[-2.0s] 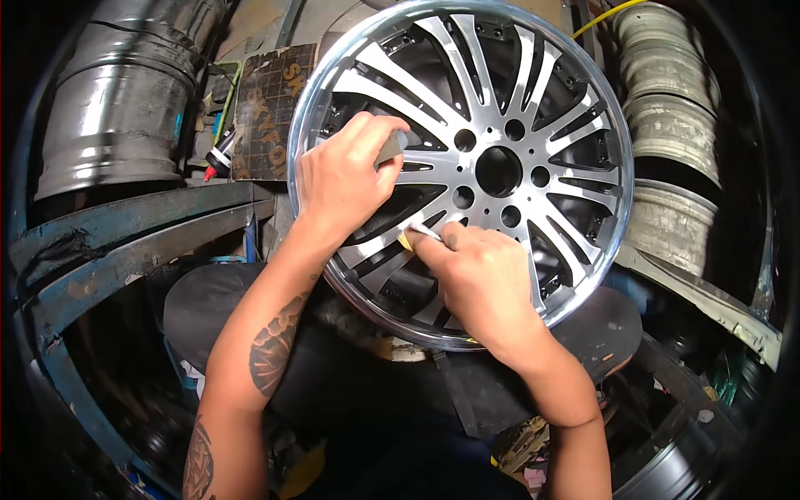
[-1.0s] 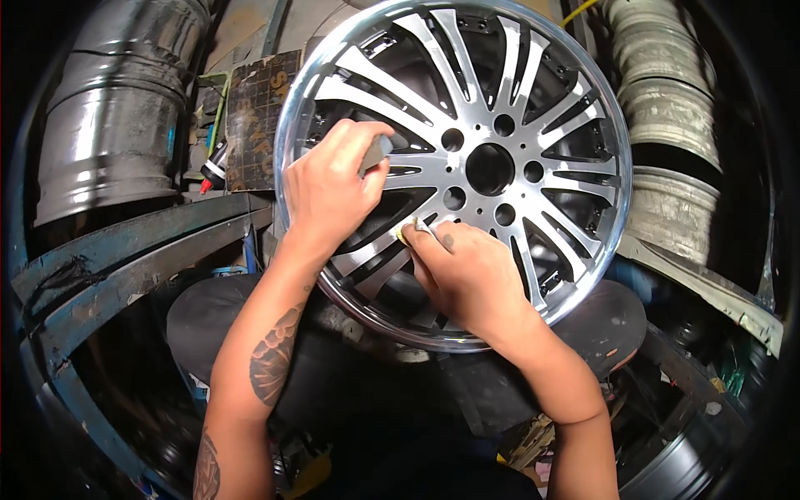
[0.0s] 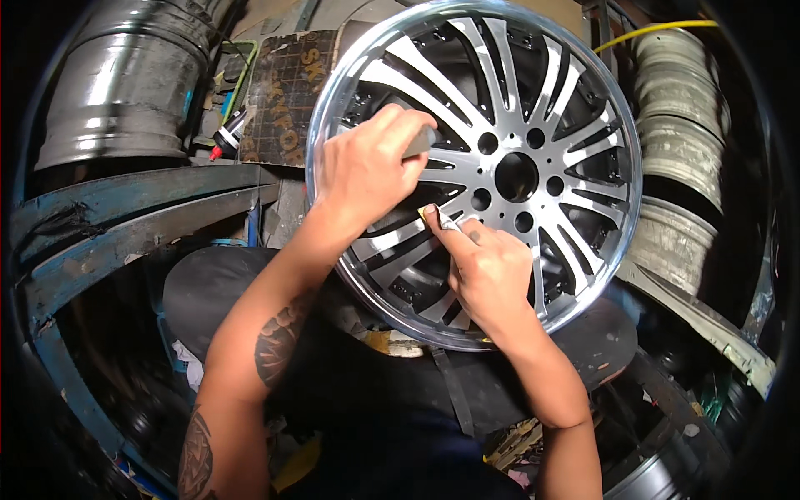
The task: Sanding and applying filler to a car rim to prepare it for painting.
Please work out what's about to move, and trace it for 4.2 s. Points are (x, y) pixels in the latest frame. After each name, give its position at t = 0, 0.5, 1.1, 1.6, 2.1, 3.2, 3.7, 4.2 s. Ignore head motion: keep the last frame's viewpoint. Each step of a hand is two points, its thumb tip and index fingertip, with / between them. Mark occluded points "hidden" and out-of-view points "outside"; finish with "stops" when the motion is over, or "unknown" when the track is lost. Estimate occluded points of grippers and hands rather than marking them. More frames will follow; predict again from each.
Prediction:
dark gray sandpaper piece: (421, 140) (412, 140) (414, 141) (403, 141) (408, 140) (423, 143) (405, 143) (408, 141)
worn yellow-backed sandpaper piece: (436, 217) (436, 217) (446, 232) (444, 235) (439, 227) (458, 225) (432, 235) (432, 222)
right hand: (461, 254)/(432, 213) (456, 251)/(432, 210) (463, 257)/(441, 222) (465, 261)/(432, 224) (459, 255)/(425, 219) (487, 249)/(443, 211) (458, 255)/(426, 224) (450, 251)/(425, 219)

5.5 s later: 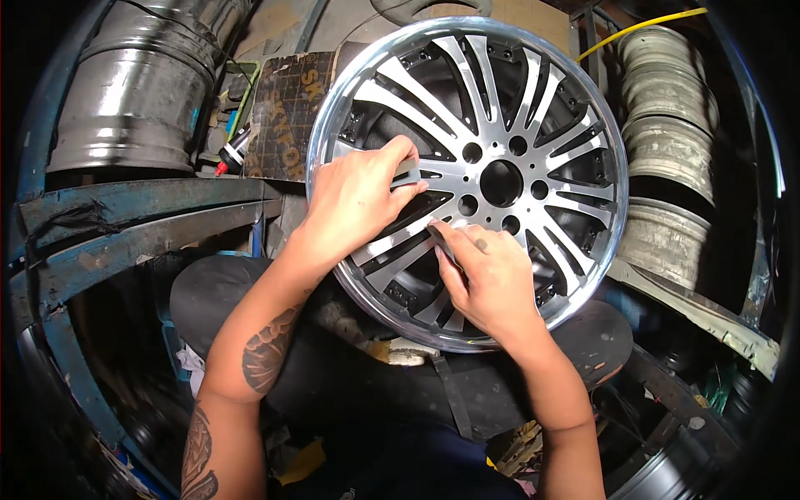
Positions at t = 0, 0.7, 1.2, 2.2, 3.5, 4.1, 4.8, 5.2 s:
dark gray sandpaper piece: (406, 171) (406, 172) (406, 167) (408, 173) (397, 186) (396, 168) (353, 105) (362, 104)
worn yellow-backed sandpaper piece: (441, 241) (408, 233) (408, 235) (422, 234) (457, 244) (426, 238) (531, 209) (566, 215)
left hand: (423, 186)/(403, 156) (421, 180)/(406, 159) (409, 173)/(412, 157) (407, 174)/(417, 157) (415, 208)/(406, 140) (403, 175)/(404, 132) (415, 120)/(385, 102) (436, 122)/(388, 100)
right hand: (444, 250)/(438, 221) (444, 263)/(413, 226) (443, 253)/(415, 217) (454, 259)/(424, 220) (469, 259)/(453, 221) (455, 258)/(426, 219) (542, 226)/(532, 187) (573, 233)/(567, 179)

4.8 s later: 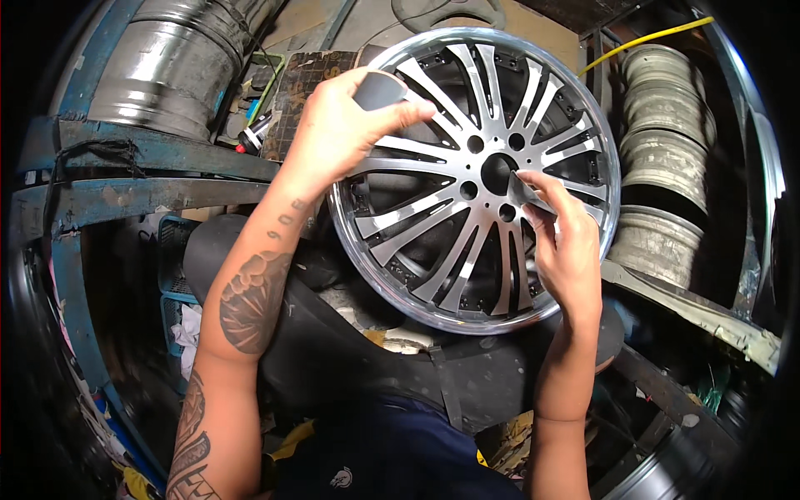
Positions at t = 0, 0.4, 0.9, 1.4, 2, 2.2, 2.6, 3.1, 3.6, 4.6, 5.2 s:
dark gray sandpaper piece: (379, 91) (388, 89) (435, 124) (502, 145) (575, 149) (556, 169) (491, 204) (447, 220) (425, 219) (432, 207) (449, 208)
worn yellow-backed sandpaper piece: (528, 195) (557, 196) (529, 174) (533, 167) (537, 142) (538, 135) (539, 121) (474, 3) hidden hidden hidden
left hand: (430, 107)/(406, 93) (447, 107)/(409, 89) (487, 168)/(465, 127) (504, 161)/(497, 136) (529, 170)/(529, 153) (520, 154)/(519, 142) (539, 124)/(518, 117) (487, 5)/(470, 8) outside outside outside
right hand: (537, 213)/(528, 175) (565, 215)/(557, 163) (524, 184)/(546, 121) (512, 161)/(516, 144) (541, 154)/(570, 144) (541, 169)/(558, 181) (477, 194)/(500, 189) (451, 246)/(452, 216) (448, 247)/(425, 209) (459, 242)/(436, 199) (471, 251)/(450, 207)

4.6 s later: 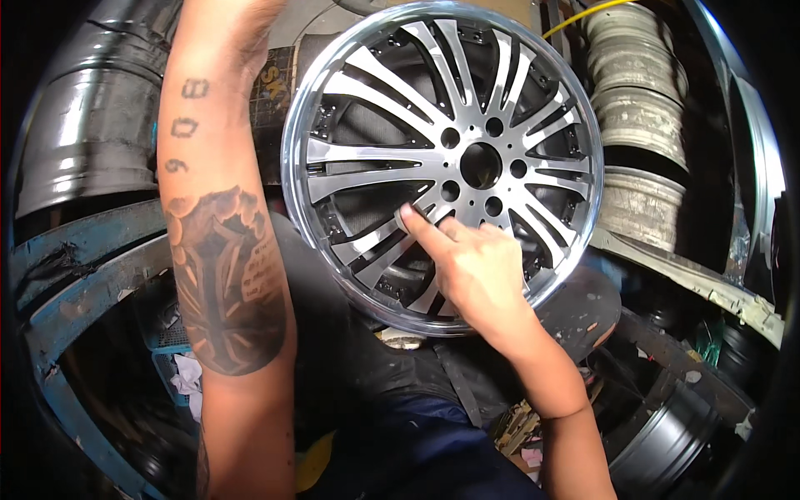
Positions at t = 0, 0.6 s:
dark gray sandpaper piece: (406, 217) (425, 214)
right hand: (442, 249)/(410, 208) (456, 255)/(427, 214)

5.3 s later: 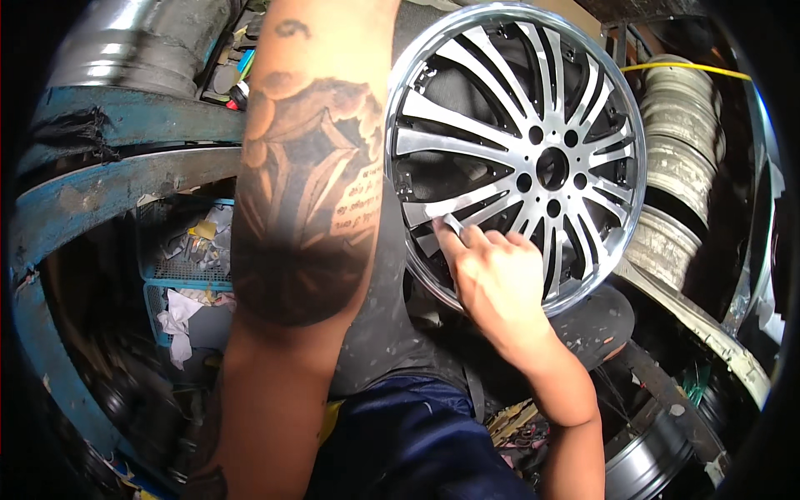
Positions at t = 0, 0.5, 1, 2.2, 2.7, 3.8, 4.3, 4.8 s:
dark gray sandpaper piece: (448, 224) (453, 216) (458, 208) (445, 208) (513, 216) (475, 193) (560, 162) (587, 187)
worn yellow-backed sandpaper piece: hidden hidden hidden hidden hidden outside outside (513, 58)
right hand: (459, 240)/(437, 205) (471, 245)/(452, 204) (469, 236)/(449, 201) (456, 237)/(443, 203) (493, 231)/(501, 203) (489, 220)/(472, 190) (574, 198)/(570, 157) (592, 195)/(597, 188)

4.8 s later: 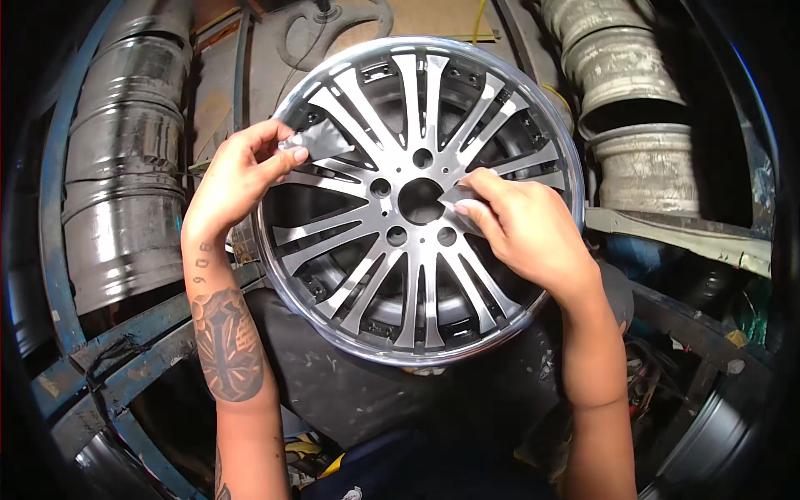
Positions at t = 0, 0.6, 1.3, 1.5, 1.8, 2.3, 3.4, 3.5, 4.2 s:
dark gray sandpaper piece: (456, 197) (442, 244) (375, 274) (370, 277) (364, 281) (366, 273) (451, 173) (452, 172) (440, 172)
worn yellow-backed sandpaper piece: (319, 141) (360, 144) (344, 99) (342, 100) (342, 96) (327, 102) (291, 109) (292, 109) (309, 149)
left hand: (302, 148)/(292, 150) (355, 155)/(329, 158) (337, 110)/(318, 116) (336, 110)/(316, 115) (336, 110)/(318, 112) (335, 98)/(326, 106) (293, 113)/(281, 124) (292, 117)/(279, 129) (295, 154)/(288, 160)
right hand: (466, 203)/(473, 188) (457, 265)/(466, 247) (383, 296)/(370, 270) (381, 291)/(365, 270) (398, 289)/(362, 269) (402, 285)/(364, 264) (469, 188)/(469, 169) (470, 192)/(471, 172) (455, 188)/(453, 173)

